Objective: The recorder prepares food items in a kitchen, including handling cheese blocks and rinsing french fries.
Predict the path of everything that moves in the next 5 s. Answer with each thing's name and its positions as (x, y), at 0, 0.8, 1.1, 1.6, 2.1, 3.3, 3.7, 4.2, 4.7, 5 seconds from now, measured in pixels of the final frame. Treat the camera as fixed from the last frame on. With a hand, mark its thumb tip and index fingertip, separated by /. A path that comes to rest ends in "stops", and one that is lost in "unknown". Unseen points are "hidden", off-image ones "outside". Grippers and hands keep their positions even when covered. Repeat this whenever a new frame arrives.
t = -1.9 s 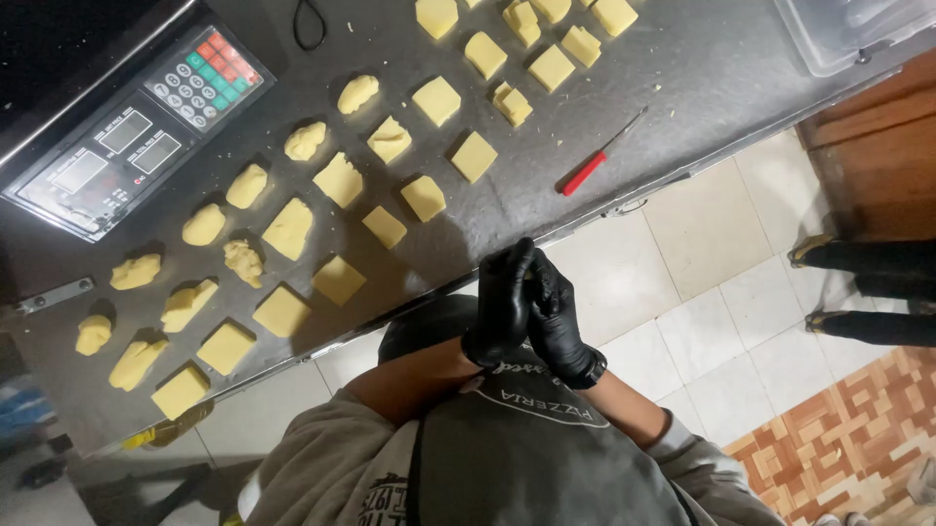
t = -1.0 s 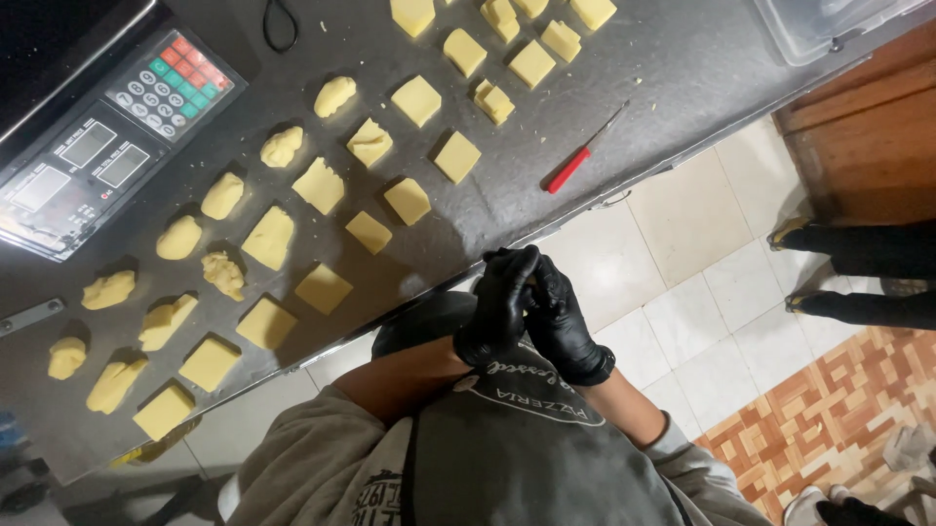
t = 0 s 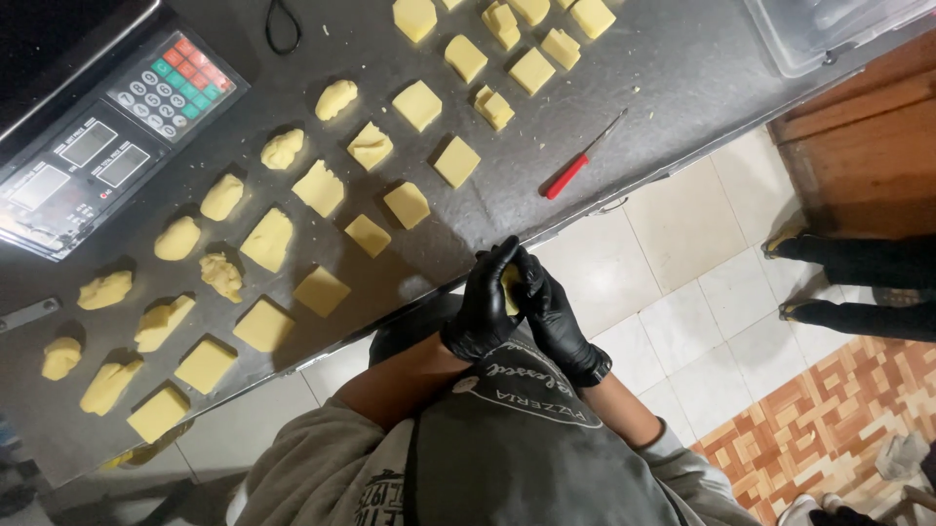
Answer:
kneaded yellow cheese lump: (510, 288) (466, 245) (461, 237) (450, 222) hidden hidden (458, 248) (458, 225) (459, 200) (434, 152)
left hand: (537, 287)/(523, 246) (463, 198)/(470, 240) (434, 182)/(436, 225) (441, 198)/(461, 197) (417, 207)/(421, 241) (411, 221)/(427, 253) (438, 225)/(447, 214) (449, 215)/(447, 247) (455, 172)/(457, 167) (425, 145)/(426, 182)
right hand: (526, 282)/(514, 256) (491, 318)/(481, 267) (496, 301)/(492, 276) (510, 286)/(510, 265) (508, 281)/(508, 267) (508, 284)/(494, 269) (523, 279)/(508, 268) (541, 279)/(528, 269) (553, 272)/(540, 260) (553, 269)/(543, 255)

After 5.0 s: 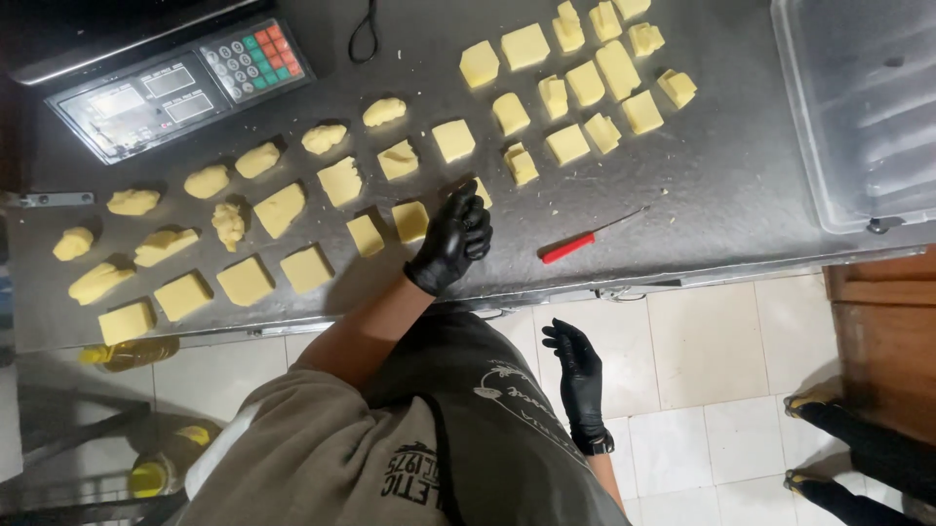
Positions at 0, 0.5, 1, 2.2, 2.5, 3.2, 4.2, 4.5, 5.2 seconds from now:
kneaded yellow cheese lump: (482, 196) (465, 112) (505, 221) (504, 249) (485, 178) (458, 81) (502, 53) stops
yellow cheese piece: (478, 64) (478, 64) (478, 64) (478, 64) (478, 64) (478, 64) (616, 193) (646, 296) (664, 401)
left hand: (473, 188)/(463, 221) (474, 102)/(477, 98) (520, 177)/(518, 209) (531, 207)/(529, 243) (486, 138)/(476, 184) (456, 96)/(459, 67) (621, 196)/(648, 177) (668, 269)/(681, 296) (692, 374)/(701, 409)
right hand: (560, 338)/(555, 322) (563, 338)/(559, 321) (495, 265)/(553, 206) (510, 289)/(543, 235) (554, 300)/(556, 268) (593, 329)/(596, 307) (606, 273)/(618, 246) (649, 303)/(658, 282) (645, 404)/(653, 389)

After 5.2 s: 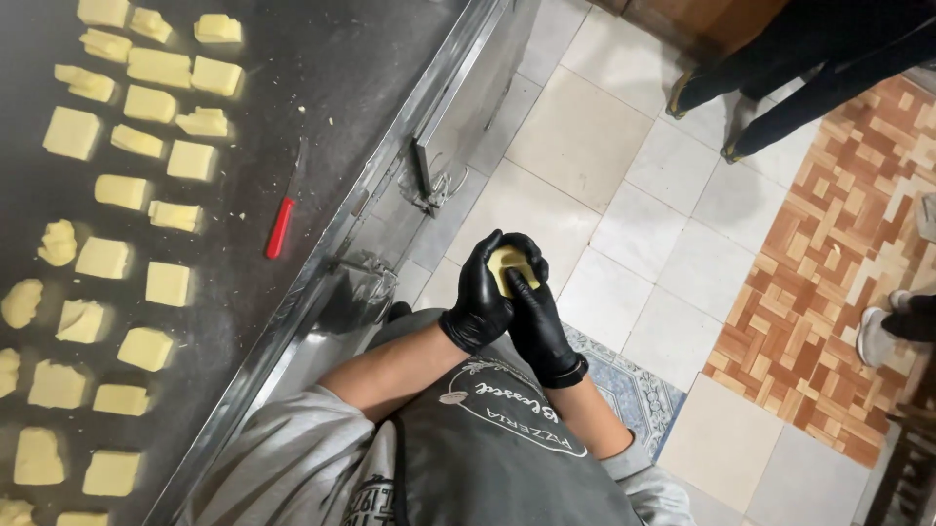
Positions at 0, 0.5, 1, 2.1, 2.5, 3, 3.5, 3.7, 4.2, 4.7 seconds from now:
yellow cheese piece: (510, 269) (505, 281) (495, 281) (500, 287) (482, 264) (523, 291) (544, 286) (547, 289) (537, 280) (533, 282)
left hand: (497, 232)/(525, 250) (495, 251)/(525, 267) (490, 252)/(523, 260) (508, 259)/(515, 279) (495, 246)/(484, 276) (532, 253)/(525, 276) (565, 282)/(557, 275) (556, 282)/(560, 272) (547, 260)/(554, 285) (565, 267)/(565, 287)
right hand: (516, 277)/(514, 257) (505, 292)/(510, 268) (489, 294)/(490, 275) (579, 297)/(564, 286) (571, 303)/(554, 294) (551, 306)/(556, 279) (554, 308)/(565, 299) (557, 307)/(566, 302) (542, 302)/(547, 299) (526, 300)/(527, 294)

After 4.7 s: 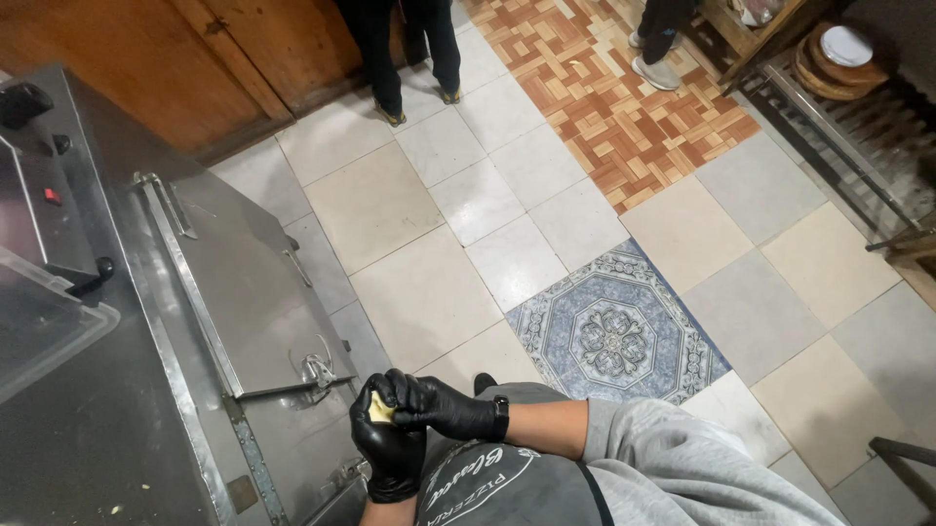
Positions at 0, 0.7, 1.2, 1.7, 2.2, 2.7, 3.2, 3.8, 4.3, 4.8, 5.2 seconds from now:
yellow cheese piece: (380, 409) (380, 414) (386, 403) (397, 411) (401, 416) (422, 410) (410, 397) (415, 382) (405, 389) (422, 360) (397, 396)
left hand: (372, 390)/(388, 400) (358, 386)/(373, 396) (365, 389)/(387, 404) (368, 394)/(391, 397) (367, 401)/(401, 394) (411, 397)/(402, 372) (422, 382)/(406, 370) (420, 388)/(394, 374) (393, 389)/(407, 391) (373, 372)/(403, 380) (346, 409)/(371, 404)
right hand: (397, 419)/(398, 409) (410, 416)/(405, 411) (408, 412)/(408, 407) (405, 407)/(391, 381) (407, 413)/(394, 382) (397, 400)/(378, 382) (401, 406)/(384, 379) (439, 383)/(430, 379) (433, 392)/(423, 388) (455, 362)/(456, 359) (428, 370)/(418, 376)

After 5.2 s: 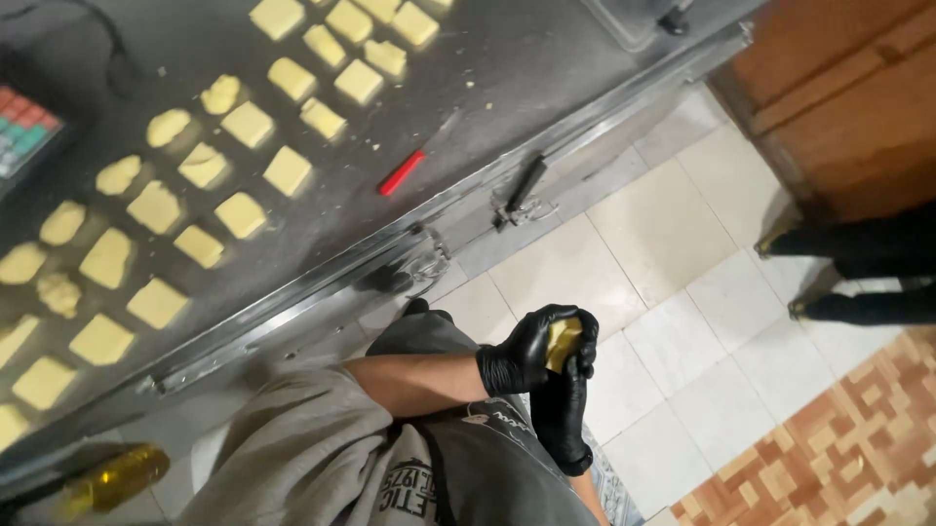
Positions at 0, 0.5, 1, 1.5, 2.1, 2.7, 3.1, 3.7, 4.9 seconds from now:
yellow cheese piece: (562, 342) (473, 330) (376, 365) (357, 356) (291, 291) (320, 246) (303, 256) (329, 229) (337, 254)
left hand: (572, 305)/(586, 334) (457, 316)/(483, 340) (338, 390)/(325, 363) (326, 344)/(364, 349) (261, 268)/(301, 278) (294, 228)/(318, 213) (298, 233)/(298, 219) (299, 219)/(319, 209) (322, 220)/(331, 214)
right hand: (571, 363)/(557, 348) (488, 345)/(467, 322) (377, 373)/(358, 355) (363, 357)/(365, 329) (400, 334)/(387, 319) (432, 308)/(418, 301) (432, 302)/(417, 299) (426, 302)/(413, 295) (434, 299)/(417, 301)

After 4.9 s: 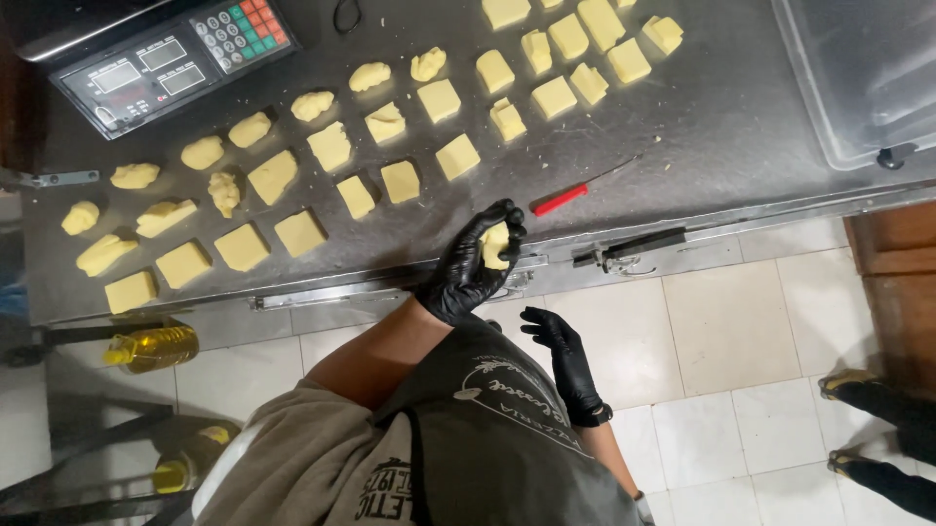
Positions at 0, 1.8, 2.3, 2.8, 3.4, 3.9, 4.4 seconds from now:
yellow cheese piece: (494, 245) hidden hidden hidden hidden hidden (515, 247)
right hand: (550, 319)/(528, 311) (498, 262)/(501, 257) (475, 297)/(502, 251) (484, 298)/(492, 272) (511, 300)/(527, 264) (562, 326)/(586, 292) (554, 341)/(555, 321)

